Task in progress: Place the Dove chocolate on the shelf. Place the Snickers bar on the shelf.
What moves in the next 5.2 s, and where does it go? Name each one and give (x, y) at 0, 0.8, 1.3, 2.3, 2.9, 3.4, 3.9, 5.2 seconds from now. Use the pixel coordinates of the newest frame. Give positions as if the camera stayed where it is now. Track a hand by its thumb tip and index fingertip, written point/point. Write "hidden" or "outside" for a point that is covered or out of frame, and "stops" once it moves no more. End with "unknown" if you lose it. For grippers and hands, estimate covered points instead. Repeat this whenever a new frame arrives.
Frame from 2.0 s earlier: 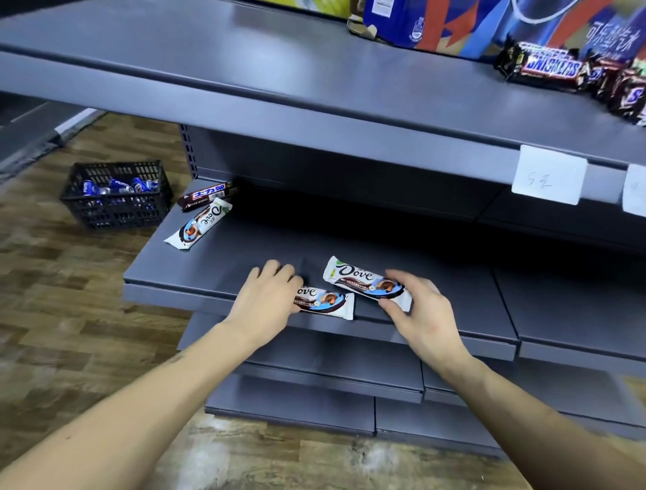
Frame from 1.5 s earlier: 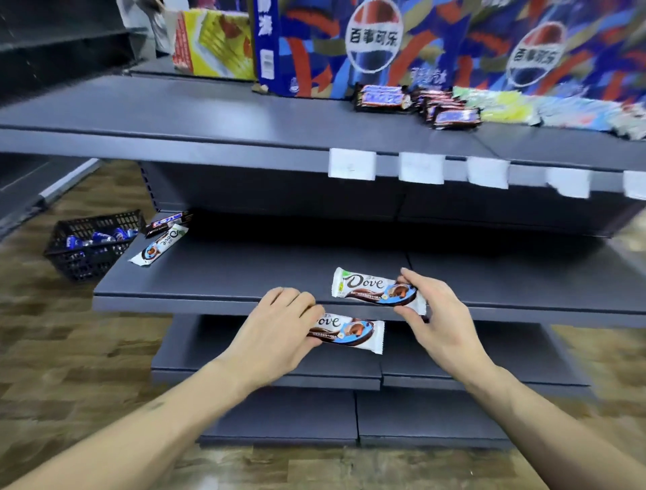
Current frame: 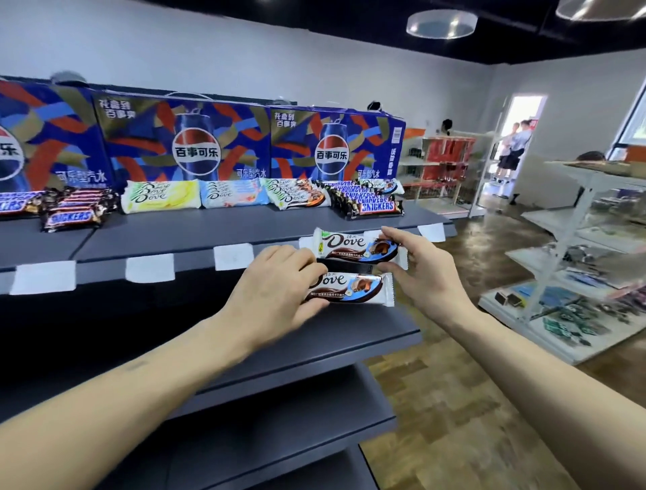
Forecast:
white and blue Dove chocolate bar: (343, 287) (427, 221) (420, 200) (395, 192) (395, 196) (391, 193) stops
white and blue Dove chocolate bar: (358, 248) (441, 198) (416, 188) (396, 180) (400, 183) (400, 183) (400, 183) hidden
left hand: (326, 302)/(318, 273) (435, 228)/(421, 210) (428, 204)/(417, 191) (401, 190)/(389, 179) (390, 186)/(393, 182) (382, 186)/(388, 183) (403, 185)/(394, 179) (304, 413)/(268, 388)
right hand: (382, 266)/(384, 229) (456, 212)/(449, 188) (427, 205)/(423, 180) (398, 197)/(396, 173) (424, 190)/(414, 176) (419, 188)/(414, 175) (434, 190)/(430, 178) (339, 379)/(321, 351)

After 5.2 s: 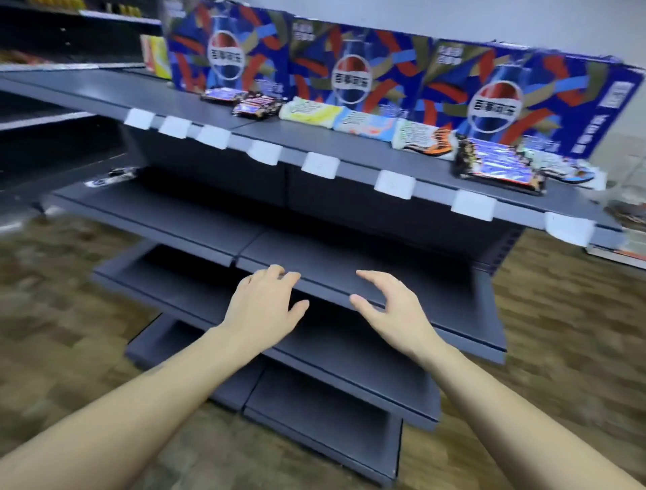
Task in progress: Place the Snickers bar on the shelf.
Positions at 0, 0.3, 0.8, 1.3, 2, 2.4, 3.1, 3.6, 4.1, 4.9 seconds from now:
white and blue Dove chocolate bar: (109, 180) (109, 180) (109, 180) (109, 180) (109, 180) (110, 176) (116, 183) (109, 191) (105, 190) (134, 208)
Snickers bar: (121, 172) (121, 172) (121, 172) (121, 172) (121, 172) (121, 172) (133, 175) (137, 182) (142, 184) (152, 186)
left hand: (309, 296)/(299, 267) (206, 281)/(202, 256) (153, 248)/(151, 231) (128, 210)/(125, 200) (107, 197)/(105, 191) (119, 188)/(110, 176) (111, 190)/(110, 180) (101, 191)/(104, 189) (96, 193)/(101, 181) (135, 203)/(140, 203)
right hand: (354, 296)/(357, 271) (247, 276)/(257, 253) (189, 242)/(198, 224) (158, 212)/(168, 198) (128, 199)/(136, 185) (134, 184)/(142, 171) (143, 178)/(146, 174) (151, 180)/(155, 183) (152, 193)/(159, 188) (162, 197)/(168, 190)

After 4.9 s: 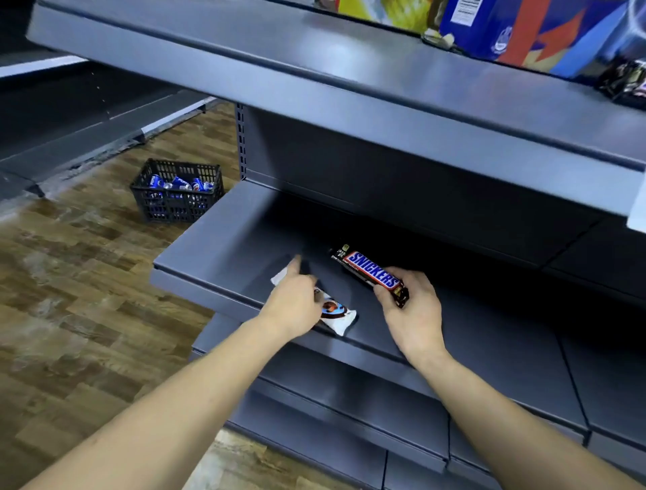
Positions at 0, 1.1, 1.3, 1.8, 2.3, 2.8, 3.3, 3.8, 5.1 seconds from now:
white and blue Dove chocolate bar: (316, 302) (443, 424) outside hidden hidden outside outside outside outside
Snickers bar: (370, 272) (499, 377) (643, 474) hidden hidden outside outside outside outside
left hand: (321, 295)/(316, 286) (440, 457)/(435, 401) outside unknown
right hand: (379, 285)/(384, 269) (518, 406)/(522, 379) outside unknown

